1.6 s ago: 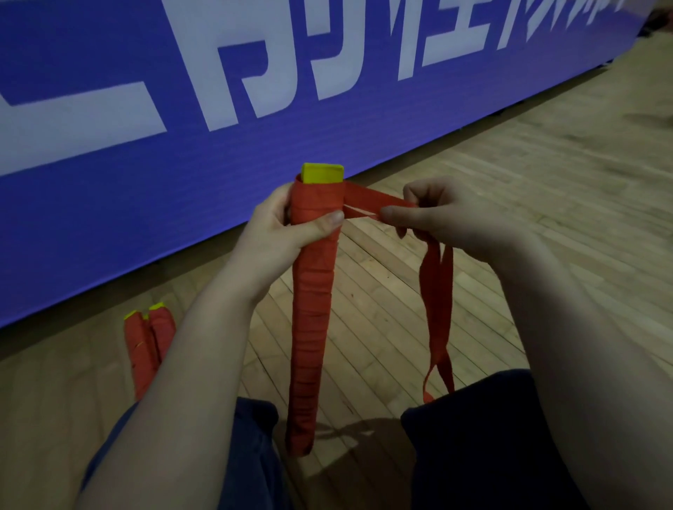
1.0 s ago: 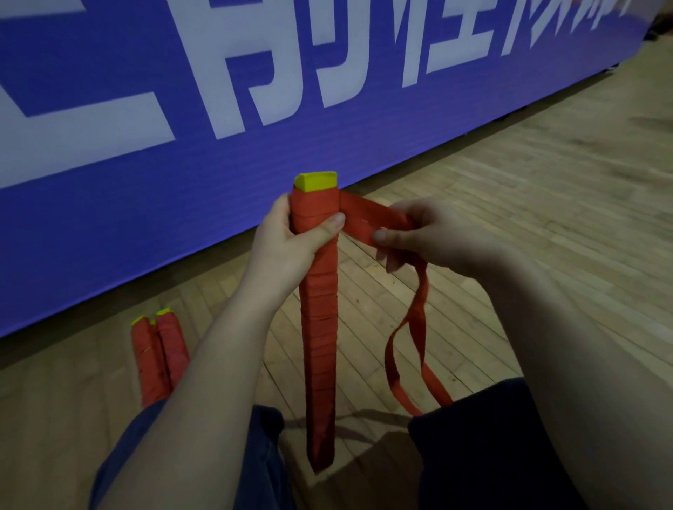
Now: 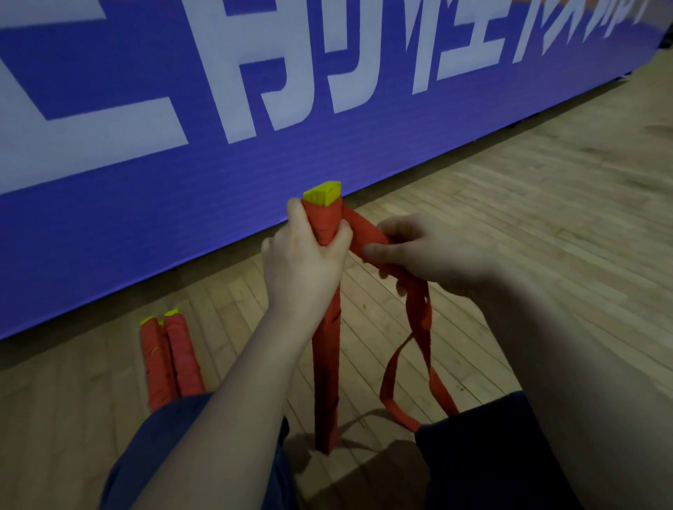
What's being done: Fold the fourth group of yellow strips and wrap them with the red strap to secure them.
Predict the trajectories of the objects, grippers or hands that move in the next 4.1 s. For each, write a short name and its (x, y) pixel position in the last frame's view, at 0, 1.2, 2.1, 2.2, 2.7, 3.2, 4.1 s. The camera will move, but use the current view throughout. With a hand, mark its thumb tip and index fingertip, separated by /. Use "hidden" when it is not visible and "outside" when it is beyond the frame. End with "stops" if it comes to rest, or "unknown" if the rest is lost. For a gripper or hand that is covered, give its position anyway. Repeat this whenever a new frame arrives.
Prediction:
bundle of yellow strips wrapped in red: (326, 310) (360, 301) (316, 286) (318, 285) (331, 248) (363, 274) (348, 289)
red strap: (419, 300) (436, 298) (413, 282) (412, 283) (426, 300) (427, 284) (441, 294)
left hand: (343, 213)/(317, 214) (400, 290)/(407, 269) (359, 246)/(348, 251) (362, 243)/(352, 248) (356, 233)/(345, 234) (400, 253)/(375, 226) (385, 234)/(372, 206)
right hand: (364, 249)/(364, 258) (399, 198)/(384, 222) (370, 226)/(382, 237) (371, 229)/(374, 240) (368, 226)/(383, 225) (372, 197)/(387, 197) (373, 220)/(371, 236)

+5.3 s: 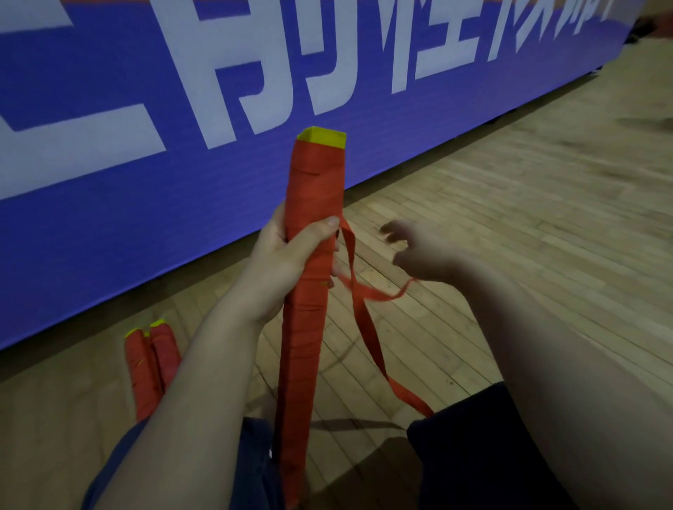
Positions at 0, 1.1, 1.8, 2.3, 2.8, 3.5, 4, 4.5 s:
bundle of yellow strips wrapped in red: (307, 300) (315, 297) (302, 300) (330, 265) (336, 297) (313, 285) (317, 252) (339, 266)
red strap: (361, 300) (377, 308) (412, 302) (417, 310) (413, 295) (431, 285) (416, 296) (411, 281)
left hand: (336, 219)/(329, 212) (343, 227)/(355, 234) (329, 214)/(321, 212) (354, 253)/(336, 213) (385, 285)/(396, 273) (356, 276)/(349, 269) (342, 232)/(313, 233) (376, 254)/(355, 233)
right hand: (398, 257)/(376, 232) (350, 238)/(370, 242) (342, 231)/(352, 236) (323, 235)/(333, 242) (358, 192)/(352, 218) (379, 218)/(398, 225) (332, 213)/(375, 236) (358, 192)/(409, 204)

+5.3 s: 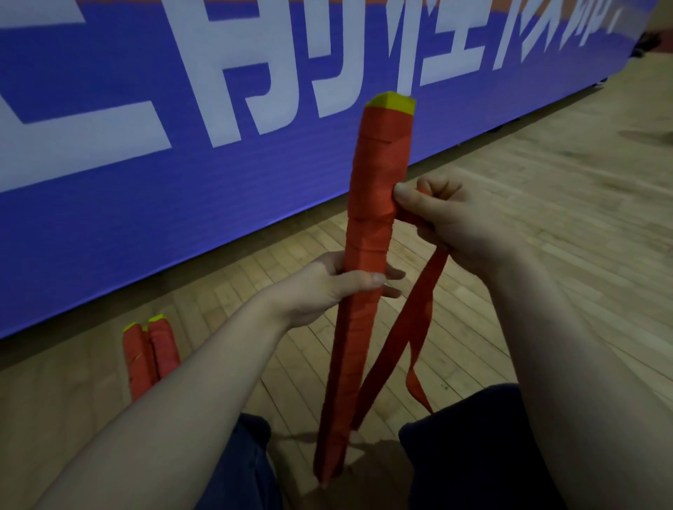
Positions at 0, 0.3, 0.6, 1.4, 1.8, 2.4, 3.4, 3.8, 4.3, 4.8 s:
bundle of yellow strips wrapped in red: (362, 284) (322, 272) (327, 269) (368, 284) (370, 264) (315, 260) (350, 243) (371, 264) (337, 241) (347, 242)
red strap: (423, 298) (433, 279) (416, 294) (407, 284) (417, 296) (432, 272) (408, 281) (411, 290) (424, 271) (391, 305)
left hand: (386, 280)/(393, 271) (369, 262)/(352, 255) (365, 254)/(335, 229) (381, 301)/(396, 281) (389, 299)/(393, 283) (357, 243)/(334, 237) (381, 260)/(367, 239) (389, 298)/(401, 297) (363, 250)/(347, 238) (341, 249)/(319, 209)
right hand: (395, 185)/(433, 209) (378, 218)/(390, 229) (343, 215)/(375, 243) (377, 194)/(370, 208) (399, 168)/(388, 202) (387, 190)/(389, 214) (348, 191)/(373, 215) (395, 170)/(390, 204) (381, 181)/(382, 208) (337, 194)/(353, 233)

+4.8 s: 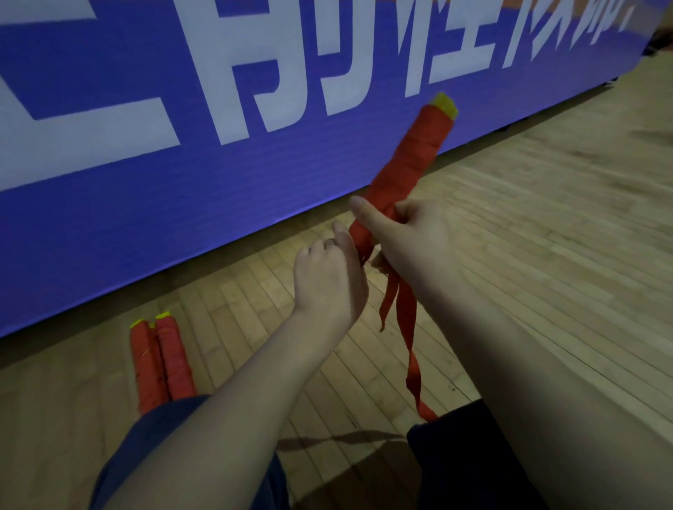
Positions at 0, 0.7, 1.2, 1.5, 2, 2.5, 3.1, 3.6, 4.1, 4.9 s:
bundle of yellow strips wrapped in red: (361, 242) (389, 254) (348, 241) (343, 250) (357, 242) (378, 242) (360, 245) (355, 246) (329, 253) (370, 258)
red strap: (406, 307) (417, 292) (433, 298) (405, 298) (416, 317) (414, 307) (415, 316) (415, 316) (403, 301) (402, 317)
left hand: (354, 248)/(331, 208) (422, 284)/(429, 283) (388, 246)/(366, 243) (389, 234)/(367, 245) (381, 258)/(332, 235) (408, 273)/(386, 236) (348, 198)/(405, 218) (346, 198)/(383, 213) (349, 209)/(338, 221) (367, 205)/(356, 197)
right hand: (352, 193)/(367, 232) (401, 162)/(374, 195) (404, 174)/(386, 199) (384, 181)/(381, 215) (358, 190)/(388, 232) (392, 166)/(384, 191) (407, 161)/(396, 199) (387, 168)/(378, 173) (360, 213)/(358, 222) (388, 162)/(381, 201)

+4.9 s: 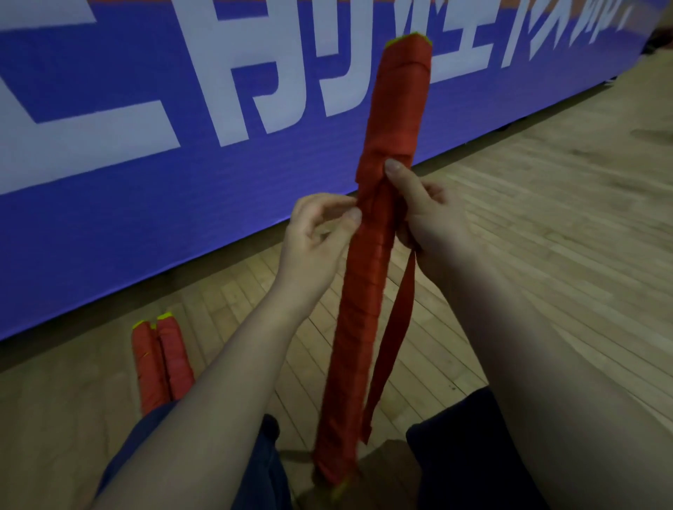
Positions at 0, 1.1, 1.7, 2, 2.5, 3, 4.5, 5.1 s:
bundle of yellow strips wrapped in red: (368, 258) (324, 264) (335, 277) (343, 259) (333, 252) (335, 242) (385, 225) (358, 231)
red strap: (400, 315) (383, 289) (382, 298) (388, 296) (404, 299) (392, 306) (402, 328) (428, 305)
left hand: (364, 206)/(354, 198) (315, 191)/(330, 196) (331, 201)/(352, 203) (366, 216)/(363, 198) (345, 215)/(339, 186) (357, 222)/(341, 198) (404, 240)/(373, 211) (376, 214)/(373, 231)
right hand: (385, 163)/(378, 202) (355, 205)/(361, 221) (346, 220)/(357, 231) (350, 220)/(389, 218) (370, 242)/(376, 244) (334, 191)/(366, 218) (372, 176)/(401, 191) (390, 178)/(422, 200)

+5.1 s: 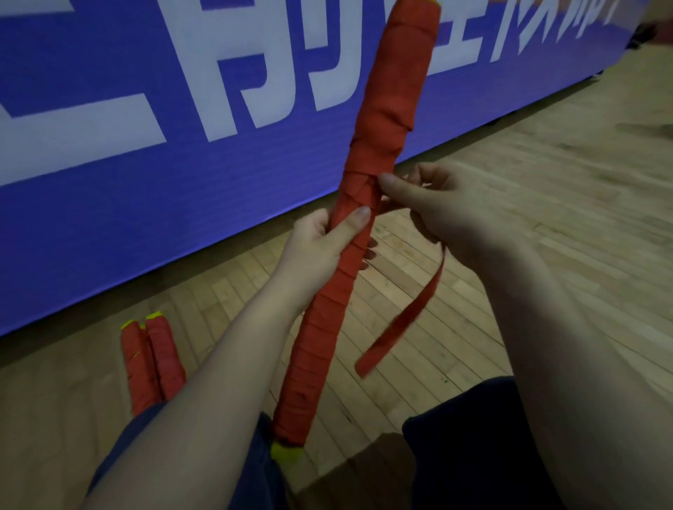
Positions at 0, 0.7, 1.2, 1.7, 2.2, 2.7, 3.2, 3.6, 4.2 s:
bundle of yellow strips wrapped in red: (349, 226) (354, 209) (353, 220) (336, 216) (364, 206) (352, 207) (345, 213) (358, 211) (349, 201)
red strap: (421, 300) (385, 310) (404, 289) (418, 289) (394, 269) (407, 266) (399, 293) (418, 272) (428, 245)
left hand: (367, 208)/(365, 226) (359, 230)/(325, 196) (370, 188)/(390, 219) (361, 232)/(347, 217) (381, 237)/(371, 217) (368, 230)/(363, 236) (356, 220)/(334, 226) (378, 231)/(359, 218) (367, 241)/(337, 239)
right hand: (381, 172)/(413, 193) (346, 193)/(377, 204) (370, 173)/(400, 194) (356, 182)/(388, 201) (374, 170)/(414, 185) (380, 172)/(407, 192) (361, 205)/(356, 219) (372, 176)/(368, 197) (375, 201)/(369, 204)

